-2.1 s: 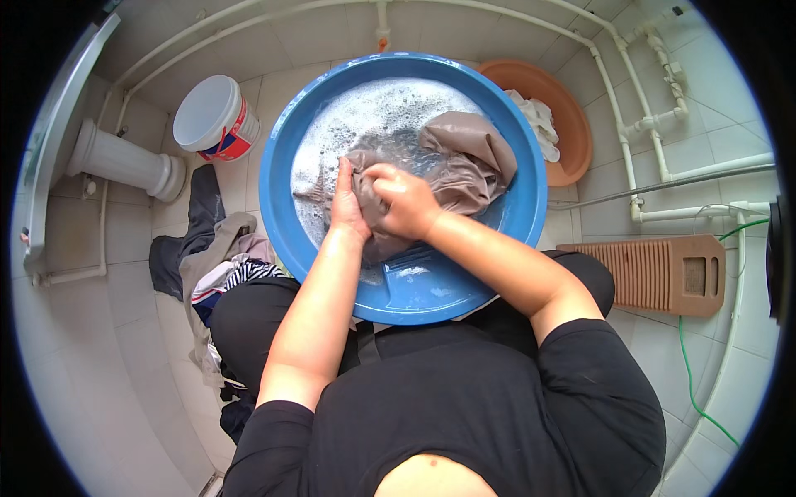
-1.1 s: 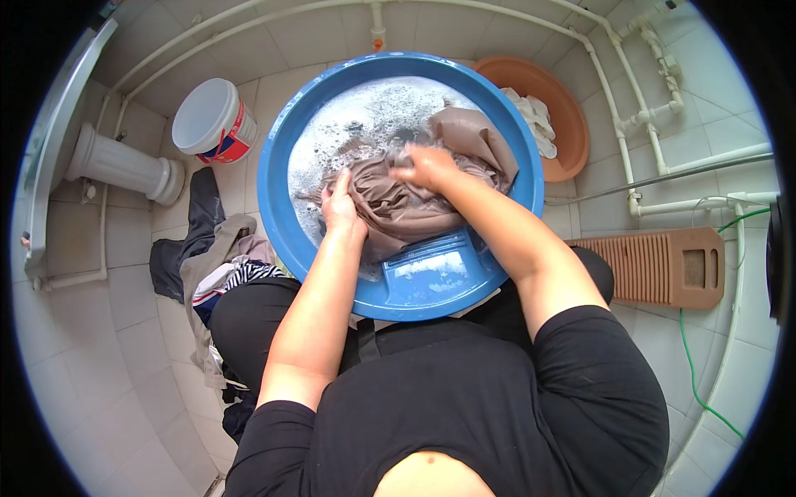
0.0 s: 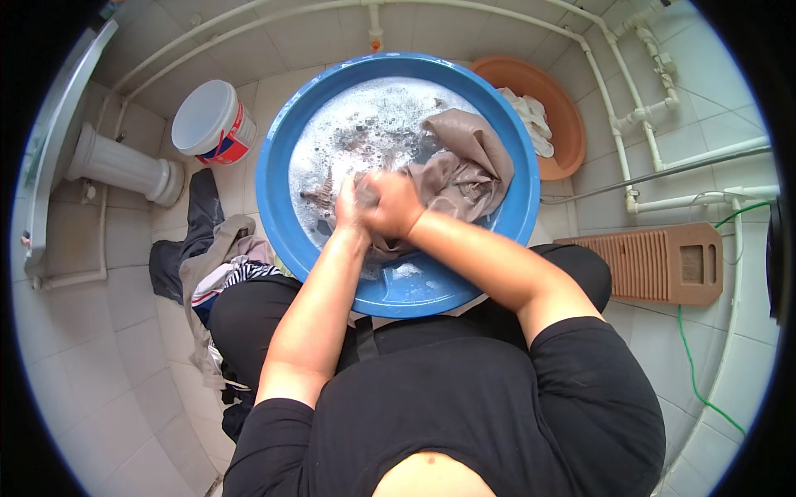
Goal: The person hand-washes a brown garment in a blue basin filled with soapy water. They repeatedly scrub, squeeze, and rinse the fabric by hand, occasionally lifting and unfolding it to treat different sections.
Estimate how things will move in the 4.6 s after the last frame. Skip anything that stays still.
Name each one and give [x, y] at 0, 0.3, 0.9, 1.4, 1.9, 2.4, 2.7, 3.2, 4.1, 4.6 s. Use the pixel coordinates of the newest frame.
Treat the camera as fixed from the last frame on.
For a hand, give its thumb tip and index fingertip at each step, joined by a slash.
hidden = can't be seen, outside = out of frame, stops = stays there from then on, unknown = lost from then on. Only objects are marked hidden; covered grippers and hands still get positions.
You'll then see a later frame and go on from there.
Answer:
brown garment: [445, 181] [414, 197] [438, 185] [449, 182] [424, 206] [429, 207] [424, 211] [383, 178] [432, 174] [428, 176]
left hand: [349, 174]/[372, 172] [346, 173]/[342, 172] [358, 175]/[380, 170] [361, 177]/[379, 177] [362, 210]/[364, 187] [387, 228]/[390, 199] [385, 247]/[358, 221] [300, 165]/[318, 152] [340, 162]/[358, 164] [328, 173]/[344, 182]
right hand: [358, 207]/[360, 189] [400, 177]/[414, 159] [346, 253]/[348, 238] [361, 207]/[370, 195] [439, 184]/[459, 176] [442, 291]/[442, 275] [451, 262]/[457, 239] [382, 146]/[398, 139] [349, 167]/[358, 174] [328, 208]/[340, 212]

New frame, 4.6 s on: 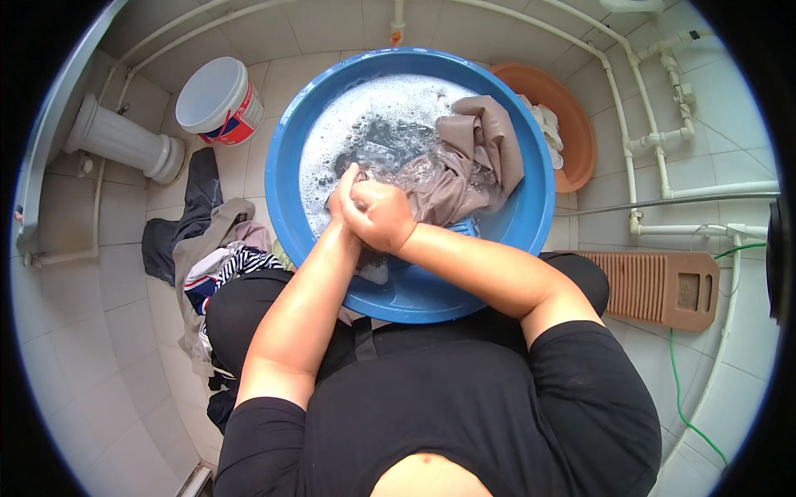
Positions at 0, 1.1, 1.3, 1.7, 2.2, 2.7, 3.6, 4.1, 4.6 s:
brown garment: [448, 180] [454, 179] [448, 179] [412, 183] [447, 176] [447, 181] [421, 188] [404, 181] [454, 172]
left hand: [344, 165]/[360, 176] [360, 163]/[376, 166] [352, 167]/[378, 167] [333, 161]/[363, 159] [348, 145]/[375, 153] [361, 177]/[373, 189] [399, 210]/[400, 183] [344, 148]/[364, 148] [376, 162]/[383, 158]
right hand: [344, 203]/[355, 207] [355, 195]/[364, 191] [351, 193]/[364, 201] [393, 133]/[410, 132] [362, 199]/[367, 187] [355, 204]/[365, 211] [416, 153]/[405, 148] [412, 151]/[420, 148] [381, 157]/[385, 174]

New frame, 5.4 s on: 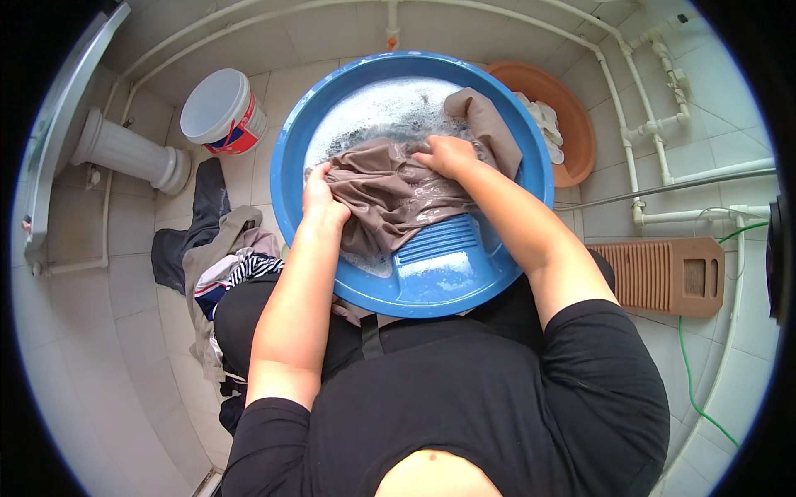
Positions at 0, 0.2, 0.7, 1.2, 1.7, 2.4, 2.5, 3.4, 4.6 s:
brown garment: [404, 184] [406, 186] [440, 173] [412, 187] [442, 180] [447, 168] [444, 178] [445, 170] [442, 186]
left hand: [331, 159]/[348, 155] [347, 159]/[365, 156] [362, 171]/[384, 160] [365, 164]/[371, 165] [377, 171]/[397, 170] [336, 183]/[368, 171] [337, 200]/[364, 180] [379, 175]/[405, 177] [381, 185]/[403, 186]
right hand: [415, 159]/[432, 149] [409, 152]/[415, 144] [354, 205]/[367, 192] [426, 163]/[432, 145] [370, 234]/[370, 221] [389, 207]/[381, 178] [374, 229]/[365, 201] [392, 190]/[399, 193] [387, 212]/[393, 213]

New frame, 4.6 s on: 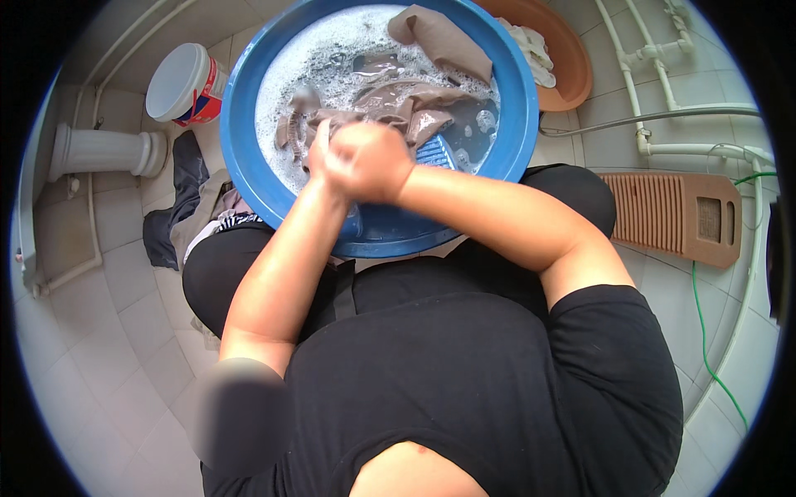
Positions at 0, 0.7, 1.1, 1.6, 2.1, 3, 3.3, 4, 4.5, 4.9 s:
brown garment: [398, 108] [378, 128] [402, 106] [393, 112] [380, 152] [383, 121] [385, 117] [381, 110] [378, 96] [386, 86]
left hand: [331, 117]/[356, 115] [325, 93]/[342, 87] [314, 112]/[337, 100] [315, 135]/[352, 115] [340, 114]/[368, 110] [345, 109]/[361, 108] [391, 154]/[377, 136] [326, 108]/[353, 107] [338, 116]/[362, 115] [334, 111]/[367, 108]
right hand: [334, 143]/[343, 144] [367, 113]/[381, 93] [329, 165]/[314, 135] [321, 170]/[334, 168] [357, 105]/[366, 108] [453, 98]/[455, 85] [448, 118]/[447, 111] [322, 190]/[317, 163] [332, 146]/[345, 144] [342, 132]/[363, 124]

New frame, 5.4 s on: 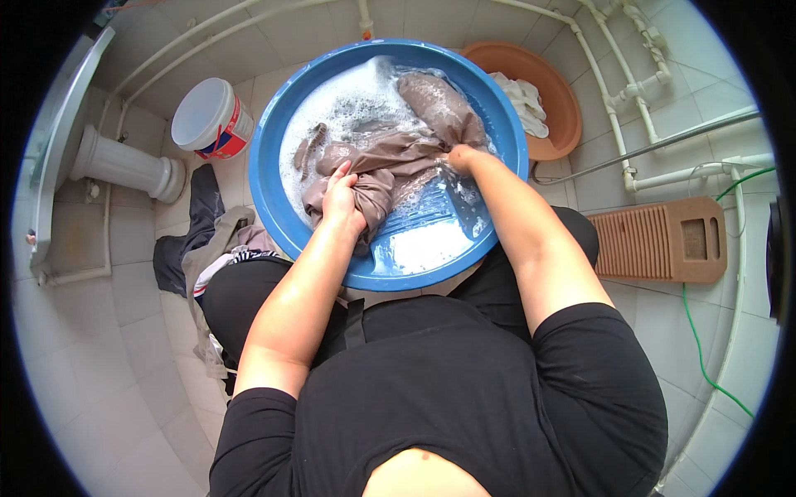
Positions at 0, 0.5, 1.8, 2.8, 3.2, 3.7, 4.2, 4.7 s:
brown garment: [392, 159] [399, 159] [393, 165] [378, 144] [370, 163] [382, 157] [387, 159] [378, 148]
left hand: [351, 176]/[351, 159] [344, 157]/[372, 162] [376, 170]/[387, 165] [361, 169]/[383, 167] [364, 156]/[381, 159] [350, 162]/[368, 156] [357, 173]/[375, 168] [360, 162]/[381, 165]
right hand: [431, 164]/[450, 158] [356, 222]/[354, 202] [440, 140]/[450, 143] [362, 171]/[375, 174] [372, 154]/[386, 153] [354, 212]/[344, 188] [347, 212]/[356, 208] [358, 175]/[370, 173]

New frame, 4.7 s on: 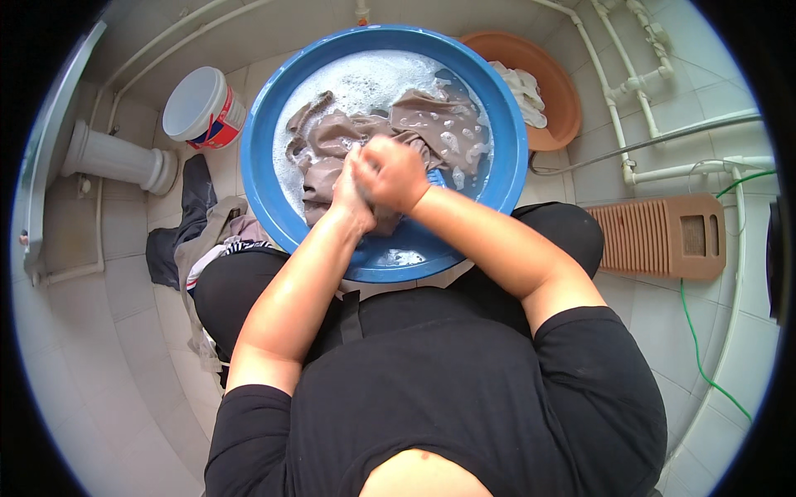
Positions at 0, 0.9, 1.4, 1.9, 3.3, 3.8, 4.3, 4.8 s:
brown garment: [373, 134] [371, 136] [381, 157] [369, 160] [366, 146] [367, 130] [380, 144] [383, 154]
left hand: [354, 149]/[376, 152] [360, 157]/[377, 163] [377, 147]/[395, 152] [350, 150]/[370, 144] [339, 151]/[354, 151] [333, 138]/[364, 145] [353, 165]/[377, 160] [372, 149]/[375, 147]
right hand: [352, 162]/[364, 161] [363, 164]/[375, 172] [411, 113]/[411, 121] [433, 106]/[410, 111] [419, 136]/[431, 128] [357, 189]/[349, 165] [337, 195]/[351, 197] [421, 122]/[444, 112]

